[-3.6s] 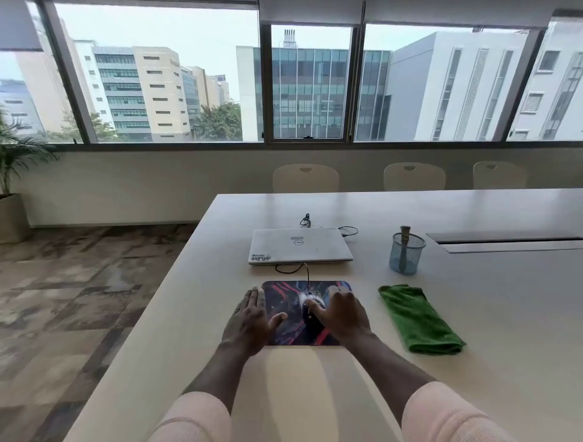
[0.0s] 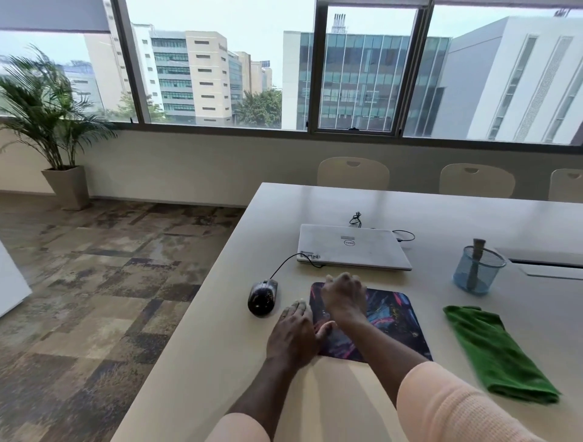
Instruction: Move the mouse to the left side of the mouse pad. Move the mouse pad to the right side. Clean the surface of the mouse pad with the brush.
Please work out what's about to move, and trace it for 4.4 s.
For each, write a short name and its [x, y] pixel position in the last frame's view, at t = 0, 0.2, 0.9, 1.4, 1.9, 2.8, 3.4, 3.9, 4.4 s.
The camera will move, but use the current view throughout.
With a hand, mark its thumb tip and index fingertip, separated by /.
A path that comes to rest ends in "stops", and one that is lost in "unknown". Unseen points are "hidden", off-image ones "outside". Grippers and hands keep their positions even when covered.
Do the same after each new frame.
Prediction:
colorful patterned mouse pad: [368, 322] [368, 322] [370, 328] [375, 340] [376, 348] [369, 343] stops
left hand: [327, 320]/[305, 300] [328, 316]/[305, 303] [318, 318]/[307, 325] [317, 331]/[313, 337] [318, 329]/[312, 334] [421, 294]/[402, 277] [467, 316]/[438, 298] stops
right hand: [331, 276]/[338, 287] [380, 299]/[385, 305] [415, 314]/[419, 313] [421, 325]/[420, 327] [422, 323]/[424, 329] [449, 280]/[450, 280] [500, 248]/[498, 247] [486, 246]/[484, 237] [478, 240]/[477, 238]

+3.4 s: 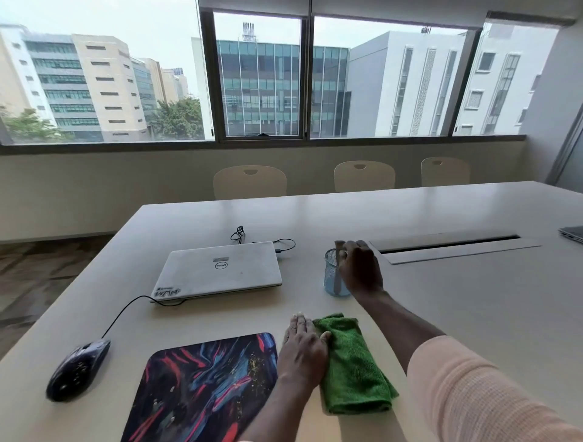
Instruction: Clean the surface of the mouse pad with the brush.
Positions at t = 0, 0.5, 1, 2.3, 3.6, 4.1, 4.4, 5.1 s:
small wooden-handled brush: [339, 267] [339, 267] [337, 266] [289, 282] [254, 328] [257, 333] [258, 323] [228, 341]
left hand: [324, 328]/[303, 313] [326, 328]/[304, 311] [325, 327]/[304, 310] [289, 290]/[289, 277] [177, 374]/[164, 351] [154, 380]/[148, 369] [159, 419]/[136, 375] outside/[134, 373]
right hand: [346, 251]/[347, 249] [343, 248]/[344, 238] [336, 243]/[336, 241] [291, 265]/[288, 267] [249, 338]/[245, 341] [251, 344]/[249, 345] [250, 330]/[249, 330] [220, 351]/[219, 356]

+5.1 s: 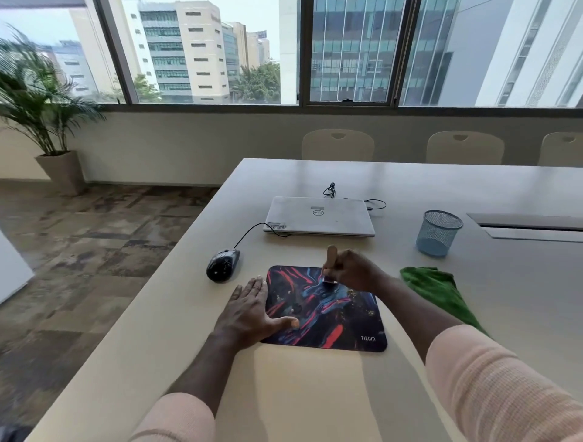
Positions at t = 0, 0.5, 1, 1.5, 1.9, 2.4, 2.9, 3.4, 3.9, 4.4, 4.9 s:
small wooden-handled brush: [331, 268] [341, 270] [337, 274] [335, 274] [338, 279] [346, 262] [320, 260] [316, 270] [322, 276] [337, 279] [326, 282]
left hand: [296, 320]/[261, 274] [292, 342]/[260, 279] stops
right hand: [326, 273]/[325, 276] [339, 277]/[335, 281] [334, 282]/[330, 289] [334, 284]/[331, 292] [336, 290]/[331, 291] [347, 266]/[345, 270] [318, 269]/[314, 271] [316, 283]/[309, 286] [320, 287]/[317, 291] [338, 290]/[339, 296] [326, 294]/[326, 301]

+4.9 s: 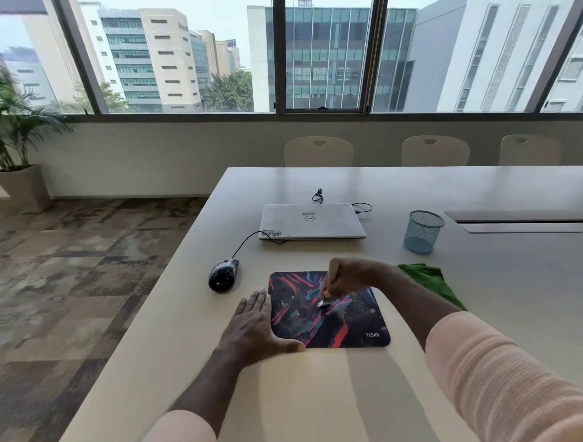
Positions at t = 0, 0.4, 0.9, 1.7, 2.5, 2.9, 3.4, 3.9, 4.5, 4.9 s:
small wooden-handled brush: [329, 284] [338, 283] [357, 280] [361, 271] [369, 275] [365, 281] [352, 280] [356, 277] [349, 276] [342, 276]
right hand: [330, 296]/[330, 303] [340, 295]/[333, 297] [354, 290]/[357, 297] [357, 270]/[367, 278] [361, 278]/[366, 283] [357, 282]/[363, 288] [346, 282]/[352, 288] [353, 280]/[355, 285] [350, 280]/[350, 285] [343, 281]/[345, 285]

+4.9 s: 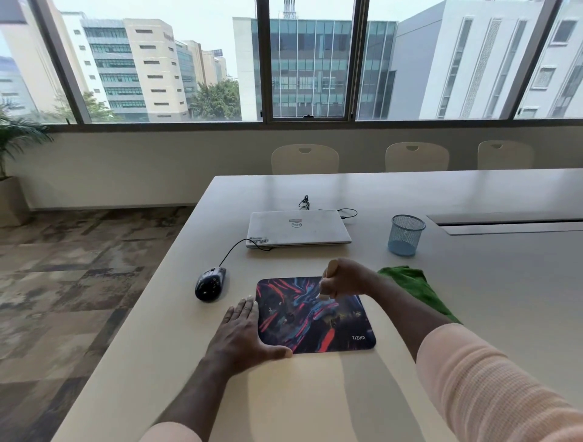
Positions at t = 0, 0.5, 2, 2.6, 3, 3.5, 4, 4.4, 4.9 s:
small wooden-handled brush: [328, 281] [333, 280] [356, 286] [350, 291] [339, 295] [333, 297] [334, 300] [352, 287] [357, 283]
right hand: [329, 285]/[331, 289] [330, 286]/[339, 291] [353, 290]/[357, 295] [346, 299]/[350, 302] [336, 300]/[340, 306] [330, 307]/[332, 311] [334, 311]/[329, 312] [352, 294]/[352, 295] [357, 290]/[354, 294]

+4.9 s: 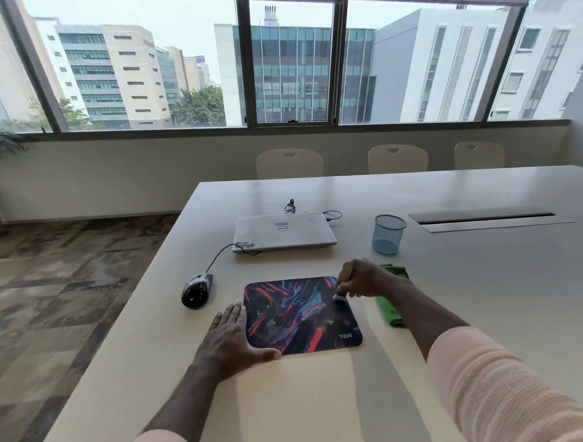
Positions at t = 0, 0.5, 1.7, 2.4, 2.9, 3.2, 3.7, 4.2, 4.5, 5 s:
small wooden-handled brush: [343, 283] [339, 282] [320, 279] [311, 296] [305, 289] [311, 304] [325, 310] [313, 314] [312, 313] [332, 308]
right hand: [343, 289]/[339, 293] [337, 286]/[334, 286] [317, 282]/[316, 284] [310, 299]/[309, 301] [305, 296]/[300, 297] [313, 311]/[305, 313] [327, 315]/[318, 317] [314, 319]/[305, 321] [314, 320]/[305, 322] [333, 316]/[326, 317]

